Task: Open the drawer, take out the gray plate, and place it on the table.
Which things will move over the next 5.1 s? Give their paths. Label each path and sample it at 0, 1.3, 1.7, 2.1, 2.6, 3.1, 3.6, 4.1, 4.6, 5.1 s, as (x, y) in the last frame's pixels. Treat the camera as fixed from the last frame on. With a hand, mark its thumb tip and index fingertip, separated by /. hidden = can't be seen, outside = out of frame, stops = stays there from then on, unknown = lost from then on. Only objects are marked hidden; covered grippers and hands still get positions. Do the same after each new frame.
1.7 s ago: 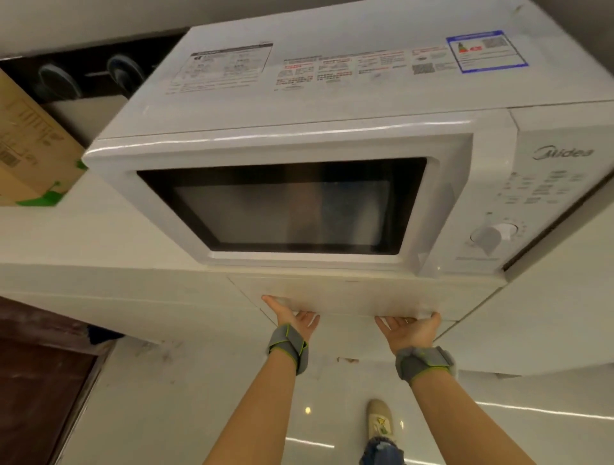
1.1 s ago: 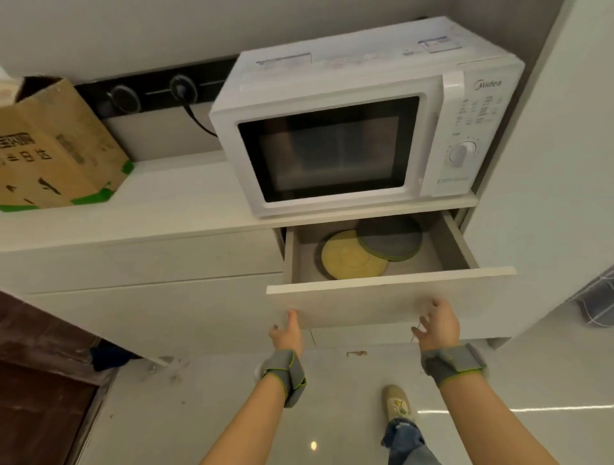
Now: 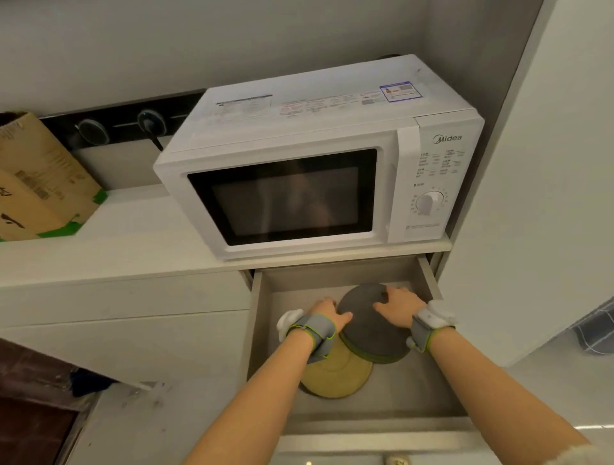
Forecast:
gray plate: (374, 320) (489, 440) hidden hidden hidden hidden hidden hidden hidden hidden
green plate: (372, 357) outside hidden hidden hidden hidden hidden hidden hidden hidden
left hand: (352, 313)/(332, 304) (431, 382)/(436, 358) unknown
right hand: (373, 302)/(384, 296) outside unknown

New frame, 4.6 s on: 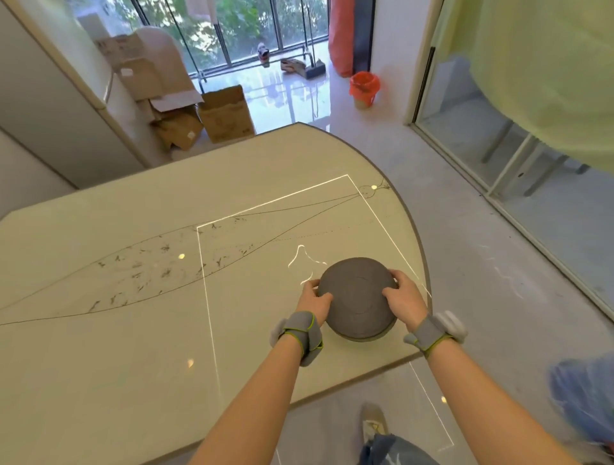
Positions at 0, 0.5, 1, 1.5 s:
gray plate: (358, 297) (360, 292) (293, 306) (253, 338)
green plate: (360, 338) (358, 311) (357, 288) (357, 288)
left hand: (329, 298)/(321, 283) (338, 288)/(326, 279) (258, 299)/(264, 292) (240, 321)/(245, 318)
right hand: (386, 290)/(383, 271) (381, 283)/(384, 269) (331, 290)/(323, 279) (302, 322)/(297, 317)

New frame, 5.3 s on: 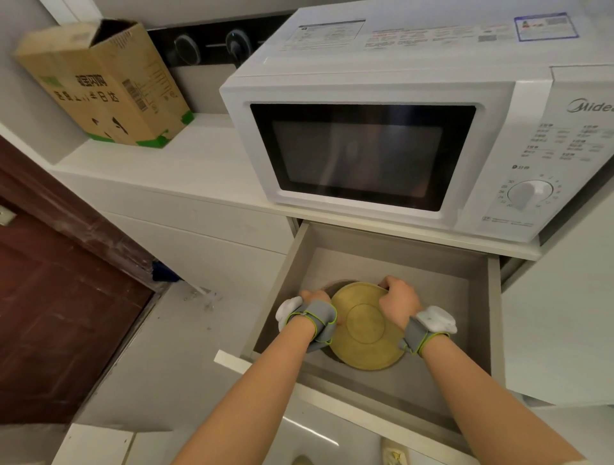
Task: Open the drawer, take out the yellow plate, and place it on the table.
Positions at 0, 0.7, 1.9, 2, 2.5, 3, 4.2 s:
yellow plate: (366, 325) (362, 302) hidden hidden hidden hidden hidden
dark brown plate: (333, 290) (328, 273) hidden hidden hidden hidden hidden
left hand: (339, 323)/(328, 318) (325, 285)/(326, 276) unknown
right hand: (390, 295)/(380, 288) (370, 275)/(359, 266) unknown

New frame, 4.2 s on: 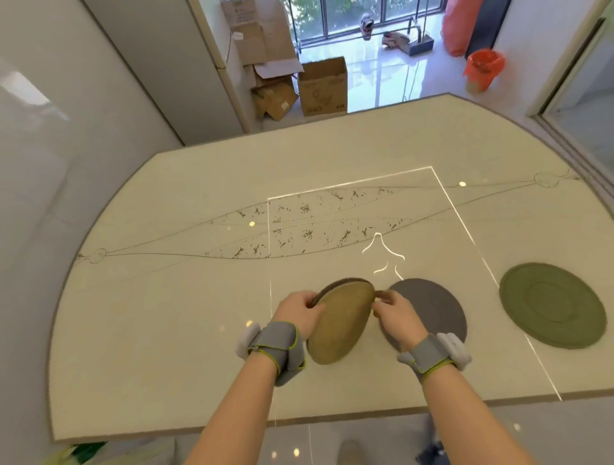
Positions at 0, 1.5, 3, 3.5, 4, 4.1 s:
gray plate: (430, 312) (430, 312) (440, 306) (471, 315) (463, 331) (463, 331)
yellow plate: (341, 321) (559, 192) (546, 208) stops
dark brown plate: (331, 286) (366, 304) (366, 304) (351, 329) (315, 334) (315, 334)
left hand: (321, 300)/(326, 304) (521, 186)/(482, 174) (435, 298)/(393, 278) (369, 316)/(319, 305) (389, 316)/(371, 315) (443, 324)/(444, 328)
right hand: (374, 306)/(374, 295) (593, 202)/(611, 195) (460, 272)/(449, 271) (471, 277)/(460, 274) (475, 334)/(471, 331) (516, 361)/(510, 357)

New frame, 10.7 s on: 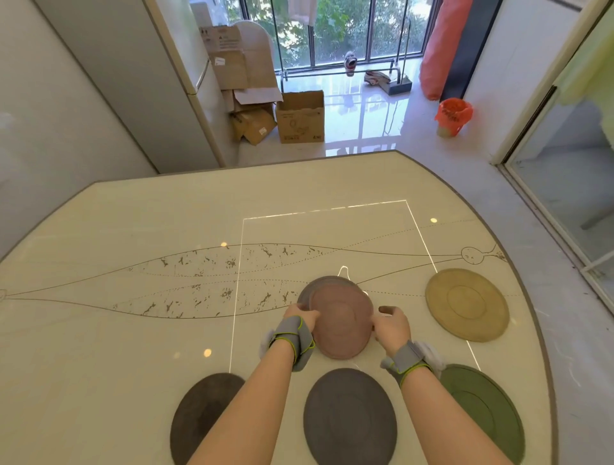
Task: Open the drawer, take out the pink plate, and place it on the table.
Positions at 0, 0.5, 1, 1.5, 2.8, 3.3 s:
yellow plate: (467, 304) (467, 304) (467, 304) (467, 304) (467, 304) (443, 298)
pink plate: (341, 319) (288, 309) (216, 319) stops
gray plate: (312, 289) (331, 311) stops
left hand: (318, 315)/(307, 311) (241, 305)/(246, 293) (212, 317)/(221, 321) (360, 457)/(364, 459) (426, 367)/(415, 366) (430, 305)/(401, 286)
right hand: (367, 319)/(375, 311) (314, 312)/(315, 298) (283, 314)/(279, 312) outside (521, 407)/(513, 396) (477, 325)/(475, 316)

